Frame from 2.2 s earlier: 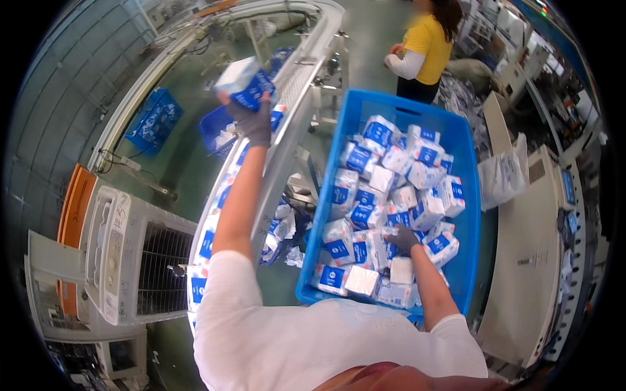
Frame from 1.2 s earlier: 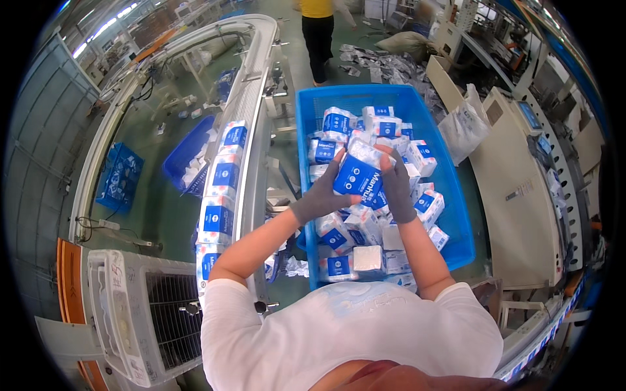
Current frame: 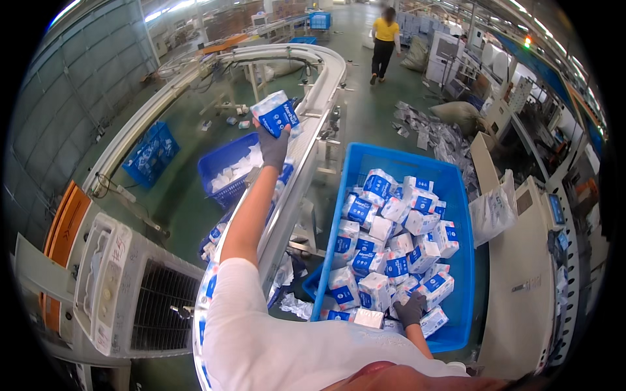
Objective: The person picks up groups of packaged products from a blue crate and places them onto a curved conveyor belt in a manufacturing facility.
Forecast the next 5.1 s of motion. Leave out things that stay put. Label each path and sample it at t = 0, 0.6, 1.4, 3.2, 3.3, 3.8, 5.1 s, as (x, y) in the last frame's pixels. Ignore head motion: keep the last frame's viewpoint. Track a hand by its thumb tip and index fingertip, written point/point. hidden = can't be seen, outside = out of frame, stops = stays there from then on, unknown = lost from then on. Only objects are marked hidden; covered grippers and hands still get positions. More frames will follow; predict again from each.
blue and white tissue pack: (275, 113) (283, 173) (283, 173) hidden hidden hidden hidden
blue and white tissue pack: (408, 292) (419, 262) (319, 193) (218, 280) stops
left hand: (284, 127)/(264, 120) (360, 262)/(362, 246) (305, 189)/(321, 183) (194, 375)/(263, 375) (194, 375)/(263, 375) (265, 316)/(321, 310) outside
right hand: (394, 304)/(413, 294) (426, 281)/(436, 271) (424, 299)/(436, 277) (393, 390)/(382, 375) outside/(384, 377) outside/(433, 383) (428, 389)/(424, 385)

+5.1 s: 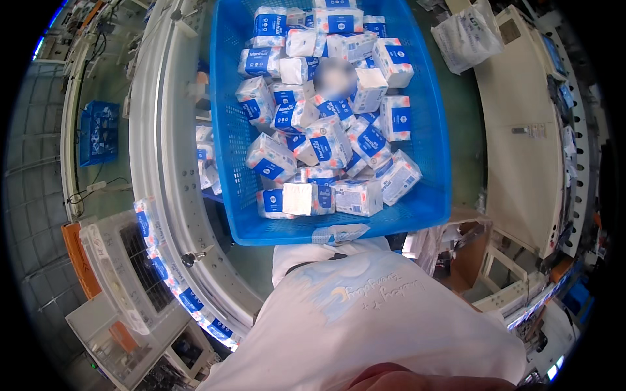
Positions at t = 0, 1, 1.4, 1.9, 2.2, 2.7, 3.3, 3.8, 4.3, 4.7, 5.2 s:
blue and white tissue pack: (305, 198) (305, 198) (305, 198) (305, 198) (305, 198) (305, 198) (309, 199) (115, 206) (143, 280) hidden hidden
blue and white tissue pack: (358, 197) (358, 197) (358, 197) (358, 197) (358, 197) (358, 197) (355, 191) (326, 178) (142, 239) (112, 176) (143, 282)
blue and white tissue pack: (368, 91) (368, 91) (368, 91) (368, 91) (368, 91) (368, 91) (368, 91) (368, 91) (368, 91) (360, 88) (297, 99)
left hand: (275, 305)/(275, 309) (298, 283)/(303, 269) (298, 271)/(302, 261) (309, 261)/(313, 251) (307, 254)/(308, 248) (306, 262)/(303, 255) (305, 211)/(320, 177) (135, 205)/(118, 207) (173, 216)/(149, 174) (138, 187)/(115, 188) (285, 144)/(242, 112)
right hand: (402, 282)/(399, 274) (372, 272)/(362, 259) (365, 269)/(351, 254) (352, 263)/(352, 243) (354, 248)/(357, 234) (351, 255)/(352, 242) (346, 190)/(348, 175) (354, 177)/(332, 143) (210, 215)/(190, 222) (338, 91)/(363, 74) (304, 128)/(343, 78)

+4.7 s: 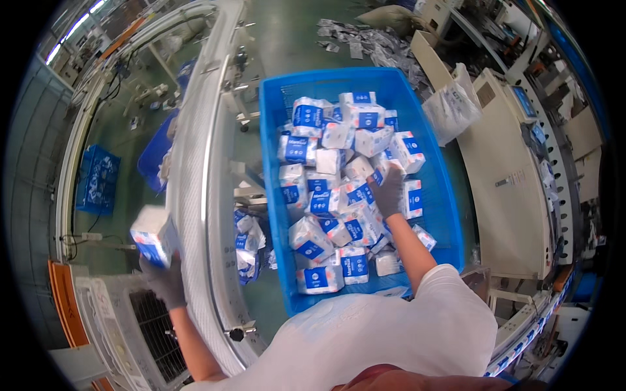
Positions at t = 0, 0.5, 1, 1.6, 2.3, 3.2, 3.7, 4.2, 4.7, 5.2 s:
blue and white tissue pack: (155, 235) (215, 353) hidden hidden hidden hidden hidden hidden hidden hidden
blue and white tissue pack: (384, 176) (356, 188) (179, 273) hidden hidden hidden hidden hidden hidden hidden
blue and white tissue pack: (408, 152) (408, 152) (402, 152) (177, 214) hidden hidden hidden hidden hidden hidden
blue and white tissue pack: (412, 198) (412, 198) (412, 194) (412, 189) (186, 277) hidden hidden hidden hidden hidden
blue and white tissue pack: hidden hidden (392, 222) (392, 222) (367, 173) (178, 285) outside hidden hidden hidden
blue and white tissue pack: hidden hidden hidden hidden hidden (354, 199) (224, 252) (207, 355) hidden hidden
blue and white tissue pack: (311, 240) (311, 240) (311, 240) (311, 240) (311, 240) (311, 240) (309, 238) (306, 235) (181, 297) (221, 373)
blue and white tissue pack: hidden hidden hidden hidden hidden hidden hidden hidden (324, 202) (223, 243)
left hand: (174, 252)/(144, 247) (351, 225)/(336, 197) (191, 280)/(164, 265) (198, 228)/(154, 222) (198, 288)/(167, 275) (196, 297)/(159, 283) (244, 259)/(198, 266) (259, 299)/(213, 282) (191, 307)/(161, 294) (226, 258)/(216, 244)
right hand: (369, 179)/(389, 164) (370, 211)/(393, 172) (393, 171)/(409, 155) (399, 189)/(421, 181) (369, 183)/(390, 156) (353, 218)/(372, 195) (283, 274)/(268, 202) (312, 241)/(322, 199) (335, 217)/(334, 188) (267, 278)/(261, 237)

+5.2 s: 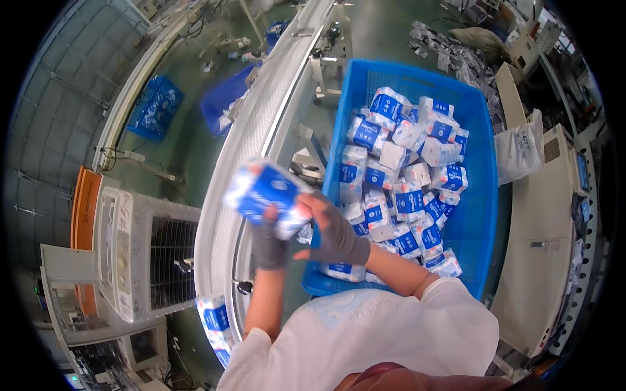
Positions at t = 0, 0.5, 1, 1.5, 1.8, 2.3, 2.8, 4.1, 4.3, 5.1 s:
blue and white tissue pack: (269, 196) (207, 272) hidden hidden hidden hidden hidden hidden hidden hidden
blue and white tissue pack: (352, 168) (363, 165) (219, 170) (235, 260) hidden hidden hidden hidden hidden hidden
blue and white tissue pack: (388, 107) (388, 107) (395, 102) (326, 118) (219, 167) (234, 217) hidden hidden hidden hidden
blue and white tissue pack: (440, 129) (440, 129) (440, 129) (440, 129) (430, 122) (373, 150) (217, 209) hidden hidden hidden
blue and white tissue pack: (440, 152) (440, 152) (440, 152) (440, 152) (440, 152) (440, 152) (438, 146) (215, 262) hidden hidden
blue and white tissue pack: (409, 135) (409, 135) (409, 135) (409, 135) (409, 135) (409, 135) (409, 135) (251, 143) (220, 194) hidden
blue and white tissue pack: (392, 155) (392, 155) (392, 155) (392, 155) (392, 155) (392, 155) (392, 155) (393, 159) (394, 159) (213, 222)
left hand: (270, 209)/(263, 195) (242, 247)/(207, 227) (227, 197)/(201, 173) (361, 145)/(275, 117) (228, 182)/(198, 158) (338, 217)/(288, 151) (224, 216)/(197, 197) (279, 153)/(233, 140) (228, 209)/(207, 182) (222, 230)/(197, 214)
right hand: (300, 243)/(312, 201) (355, 173)/(375, 155) (380, 103)/(414, 96) (328, 159)/(352, 110) (426, 134)/(435, 106) (384, 183)/(387, 135) (432, 156)/(442, 134) (376, 148)/(393, 129) (380, 166)/(395, 154) (398, 208)/(425, 187)

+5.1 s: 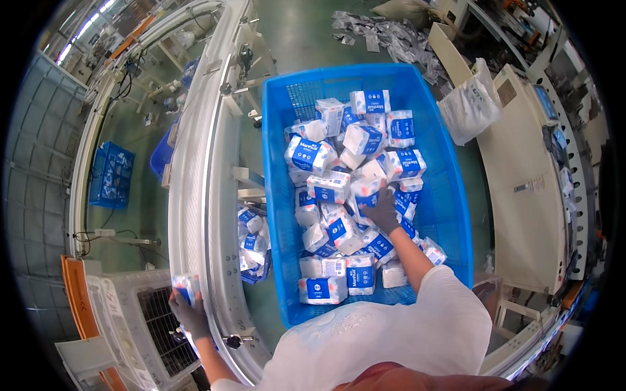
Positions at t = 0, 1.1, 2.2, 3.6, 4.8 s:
blue and white tissue pack: (186, 290) (199, 355) hidden hidden hidden
blue and white tissue pack: (367, 195) (187, 310) hidden hidden hidden
blue and white tissue pack: (430, 253) (430, 253) (414, 241) (208, 336) hidden
blue and white tissue pack: hidden hidden hidden (378, 244) (194, 300)
left hand: (197, 294)/(170, 286) (344, 269)/(317, 229) (175, 235)/(133, 233) (193, 301)/(186, 290) (257, 296)/(225, 274)
right hand: (359, 212)/(380, 182) (343, 274)/(367, 238) (422, 238)/(428, 214) (375, 256)/(383, 230) (375, 231)/(368, 201)

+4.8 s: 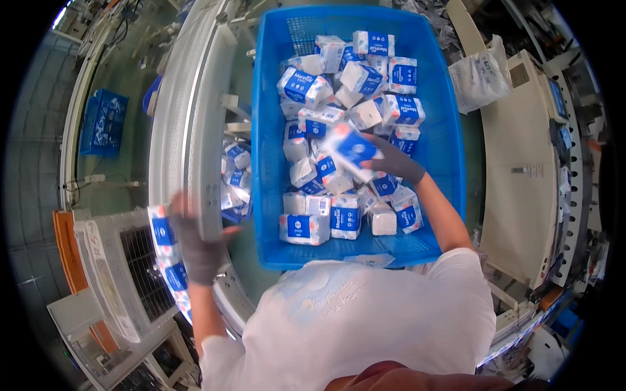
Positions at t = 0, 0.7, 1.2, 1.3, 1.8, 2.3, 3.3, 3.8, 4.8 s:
blue and white tissue pack: (352, 152) (161, 214) (158, 282) hidden hidden hidden hidden hidden hidden
blue and white tissue pack: hidden (352, 195) (133, 187) (144, 214) (168, 300) hidden hidden hidden hidden
blue and white tissue pack: (303, 229) (303, 229) (303, 229) (302, 226) (219, 197) (149, 218) (71, 226) hidden hidden
blue and white tissue pack: (332, 171) (332, 171) (332, 171) (332, 171) (335, 169) (339, 167) (312, 167) (225, 208) (181, 300)
blue and white tissue pack: hidden hidden hidden hidden hidden (314, 222) (314, 222) (314, 222) (325, 207)
left hand: (230, 228)/(197, 200) (177, 208)/(152, 195) (179, 184)/(127, 173) (170, 214)/(136, 202) (259, 212)/(210, 189) (165, 228)/(138, 222) (85, 198)/(62, 209) (232, 220)/(214, 182) (215, 241)/(201, 226)
right hand: (364, 170)/(360, 139) (355, 203)/(359, 183) (297, 206)/(296, 180) (306, 223)/(308, 207) (276, 234)/(262, 174) (351, 171)/(354, 148) (340, 174)/(332, 140) (269, 232)/(254, 168) (321, 193)/(334, 177)

